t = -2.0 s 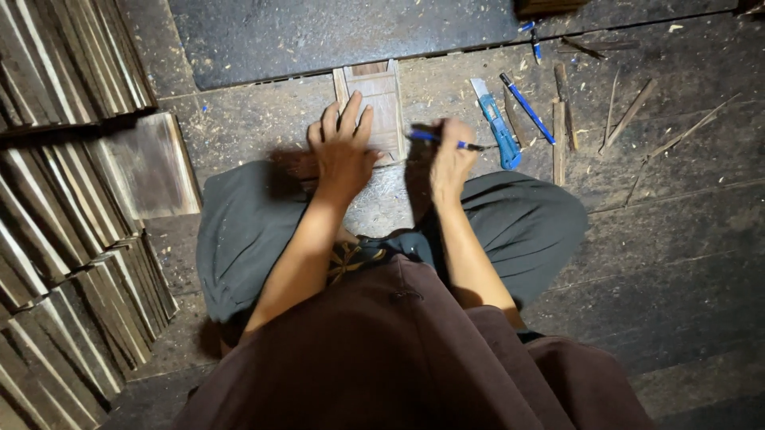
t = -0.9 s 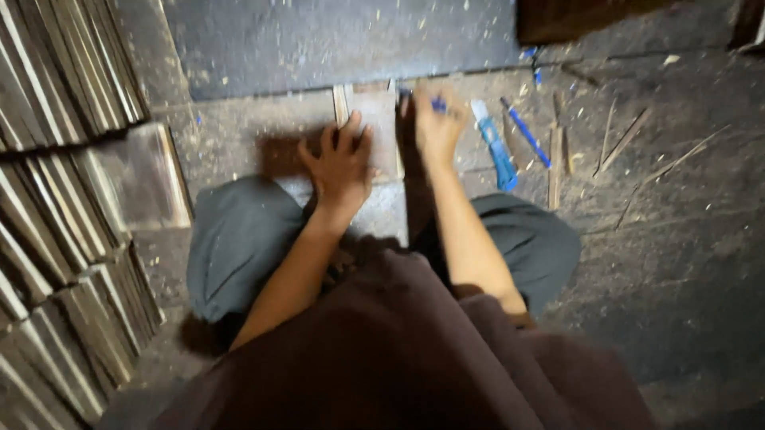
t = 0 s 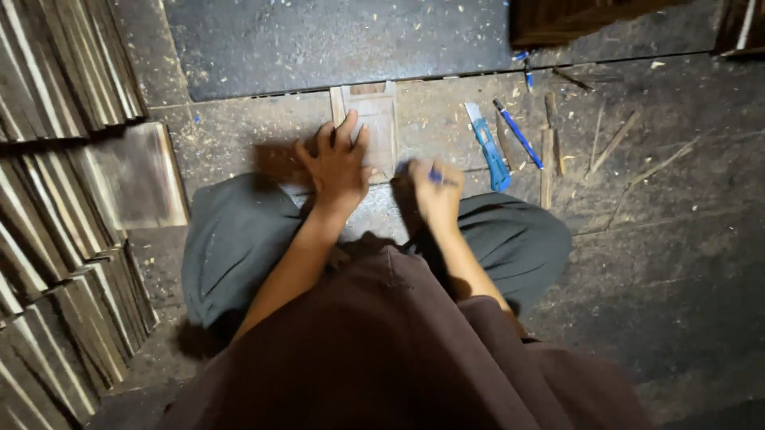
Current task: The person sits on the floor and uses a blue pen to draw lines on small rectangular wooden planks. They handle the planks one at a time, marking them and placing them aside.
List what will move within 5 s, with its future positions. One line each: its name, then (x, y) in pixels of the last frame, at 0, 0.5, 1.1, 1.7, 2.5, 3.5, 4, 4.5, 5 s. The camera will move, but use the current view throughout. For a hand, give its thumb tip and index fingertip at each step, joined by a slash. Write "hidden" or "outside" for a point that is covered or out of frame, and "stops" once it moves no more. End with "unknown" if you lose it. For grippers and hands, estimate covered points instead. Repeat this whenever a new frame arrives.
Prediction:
blue pen with black end: (433, 177) (409, 181) (419, 165) (342, 220) (340, 216) (577, 139) outside outside (448, 234)
thin notched wooden template: (371, 130) (394, 130) (442, 136) stops
reddish plank with yellow streak: (363, 133) (363, 133) (371, 132) (233, 176) (132, 172) (123, 206) stops
tan plank with orange streak: hidden hidden hidden hidden hidden hidden hidden (761, 10) (431, 134)
left hand: (378, 163)/(367, 126) (349, 155)/(340, 124) (347, 155)/(337, 130) (223, 222)/(174, 194) (194, 180)/(133, 180) (227, 204)/(189, 180) (345, 221)/(339, 187) (345, 211)/(339, 177) (352, 171)/(344, 132)
right hand: (409, 159)/(420, 164) (382, 176)/(414, 144) (392, 157)/(407, 142) (306, 216)/(308, 189) (309, 210)/(306, 194) (538, 110)/(553, 102) outside (726, 18)/outside (511, 168)/(434, 184)

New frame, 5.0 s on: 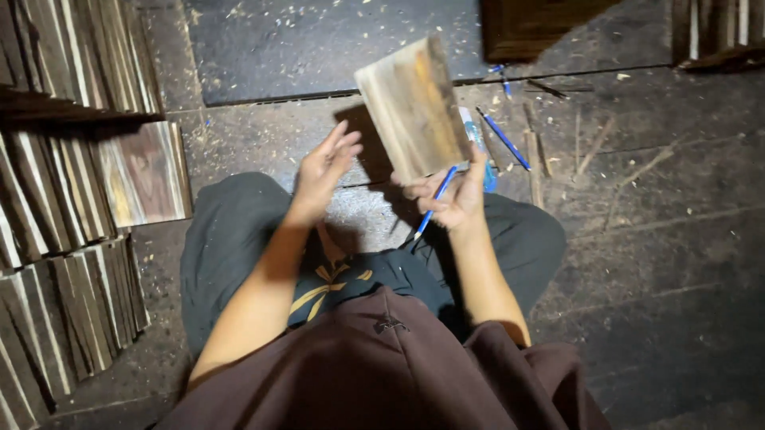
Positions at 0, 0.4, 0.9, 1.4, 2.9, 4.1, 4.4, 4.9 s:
blue pen with black end: (435, 201) (422, 204) (437, 178) (442, 176) (426, 176) (391, 180) stops
thin notched wooden template: (428, 135) (428, 135) (428, 135) (428, 135) (415, 143) (363, 143) stops
tan plank with orange streak: (414, 110) (376, 133) (370, 136) (371, 132) (358, 145) stops
left hand: (348, 152)/(341, 122) (361, 158)/(331, 123) (353, 157)/(330, 118) (346, 162)/(333, 125) (363, 201)/(340, 136) (360, 193)/(345, 137) (354, 191)/(342, 135) (349, 190)/(339, 139)
right hand: (484, 136)/(420, 155) (439, 155)/(419, 176) (405, 174)/(407, 161) (409, 174)/(411, 160) (397, 174)/(424, 149) (370, 186)/(387, 160) stops

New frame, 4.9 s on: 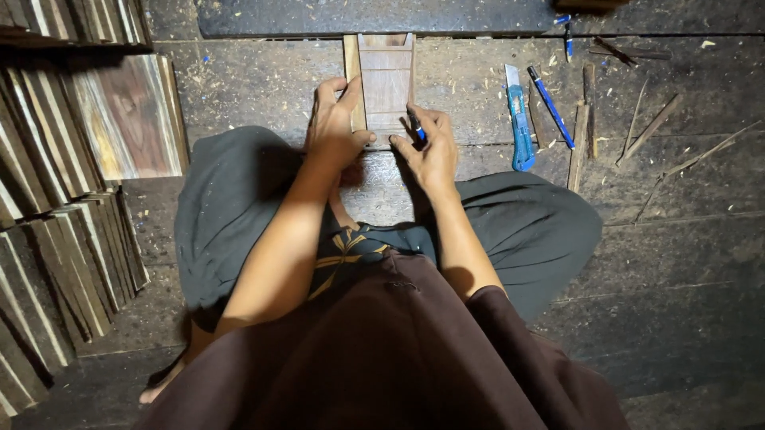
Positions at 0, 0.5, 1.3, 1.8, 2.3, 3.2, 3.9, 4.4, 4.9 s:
blue pen with black end: (420, 133) (425, 110) (435, 69) (439, 154) (448, 121) (429, 170) (395, 162) (372, 156) (374, 156)
left hand: (364, 140)/(359, 77) (379, 131)/(367, 74) (389, 136)/(385, 91) (388, 138)/(385, 91) (387, 137)/(386, 94) (383, 110)/(382, 83) (378, 58)/outside (383, 81)/outside (386, 84)/outside
right hand: (394, 142)/(411, 107) (459, 118)/(451, 116) (425, 60)/(425, 54) (422, 139)/(423, 148) (429, 111)/(437, 128) (414, 166)/(415, 178) (362, 107)/(361, 89) (369, 158)/(368, 141) (374, 154)/(372, 137)

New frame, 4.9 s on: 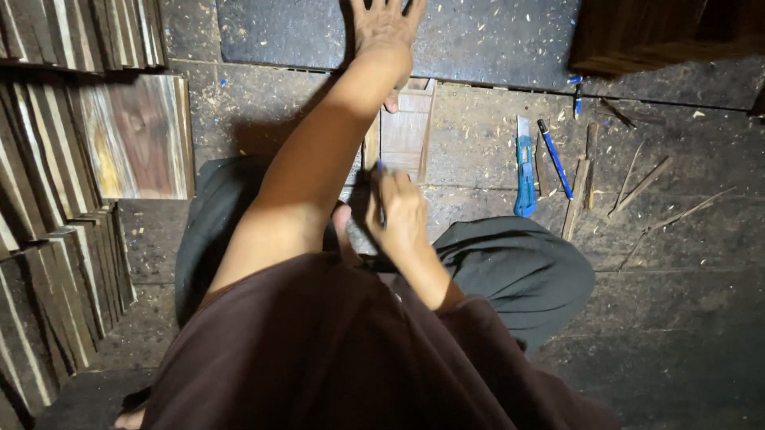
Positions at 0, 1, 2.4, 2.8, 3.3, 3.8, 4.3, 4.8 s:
blue pen with black end: (380, 191) (380, 162) (433, 78) (432, 53) (441, 50) (443, 40) (458, 194) (412, 215)
left hand: (395, 110)/outside (393, 98)/outside (388, 131)/(397, 113) (386, 135)/(398, 108) (387, 152)/(397, 121) (382, 133)/(395, 102) (391, 139)/(391, 123) (384, 144)/(395, 117)
right hand: (380, 188)/(380, 171) (371, 179)/(376, 151) (413, 75)/(418, 84) (435, 75)/(431, 61) (418, 59)/(427, 64) (423, 58)/(431, 57) (438, 181)/(444, 186) (401, 209)/(404, 205)

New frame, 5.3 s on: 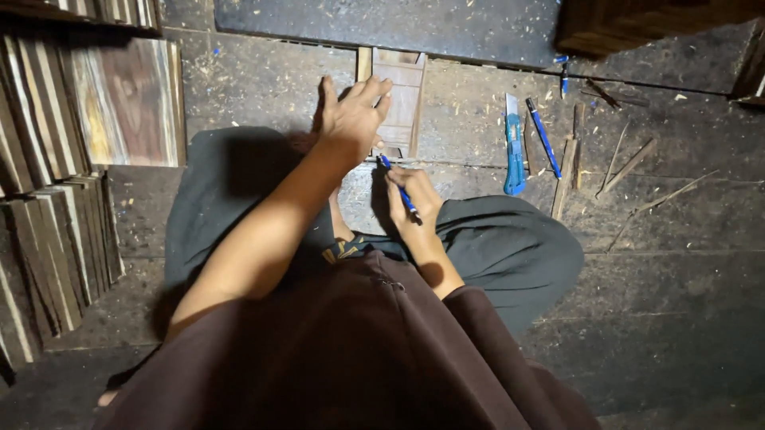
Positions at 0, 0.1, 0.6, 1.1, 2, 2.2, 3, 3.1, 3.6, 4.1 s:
blue pen with black end: (400, 188) (399, 185) (415, 194) (418, 186) (439, 201) (389, 187) (354, 179) (373, 179) (428, 155) (419, 145)
thin notched wooden template: (396, 103) (396, 103) (396, 103) (396, 103) (396, 103) (396, 103) (396, 103) (396, 103) (436, 111) (437, 123)
left hand: (376, 136)/(385, 99) (377, 136)/(385, 99) (376, 123)/(384, 97) (382, 134)/(389, 96) (379, 118)/(385, 100) (387, 81)/(385, 87) (383, 45)/outside (372, 41)/outside (358, 158)/(331, 114) (382, 122)/(360, 92)
right hand: (388, 182)/(389, 178) (390, 178)/(389, 172) (405, 181)/(407, 178) (407, 166)/(407, 171) (414, 184)/(417, 187) (382, 180)/(380, 171) (357, 178)/(365, 160) (383, 176)/(385, 158) (402, 145)/(436, 123) (409, 144)/(424, 121)

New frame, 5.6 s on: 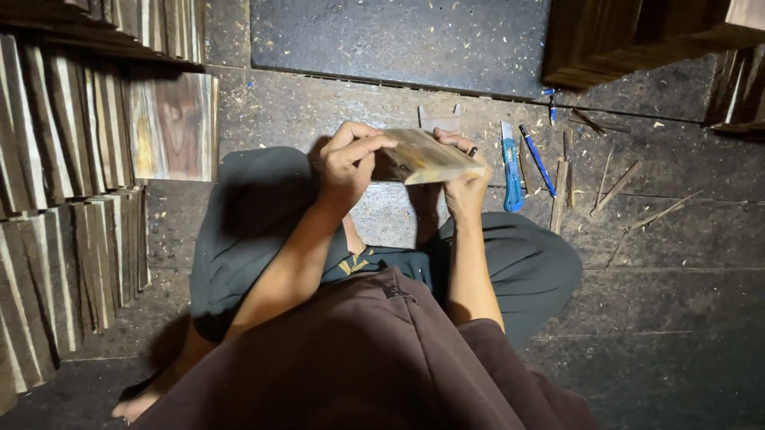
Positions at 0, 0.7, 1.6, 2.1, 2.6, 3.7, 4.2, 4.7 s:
blue pen with black end: (471, 153) (458, 157) (520, 152) (482, 172) (474, 177) (472, 185) (503, 207) (367, 224)
tan plank with orange streak: (428, 156) (405, 143) (404, 131) (402, 161) (400, 164) (396, 163) (333, 156) (319, 156)
left hand: (372, 145)/(394, 144) (364, 115)/(369, 125) (360, 124)/(372, 112) (366, 127)/(386, 128) (368, 127)/(386, 130) (364, 126)/(384, 130) (315, 103)/(347, 131) (310, 105)/(328, 123)
right hand: (424, 155)/(439, 143) (419, 143)/(432, 138) (524, 141)/(502, 134) (448, 152)/(461, 158) (430, 153)/(450, 164) (432, 154)/(450, 165) (488, 170)/(482, 164) (347, 213)/(354, 196)

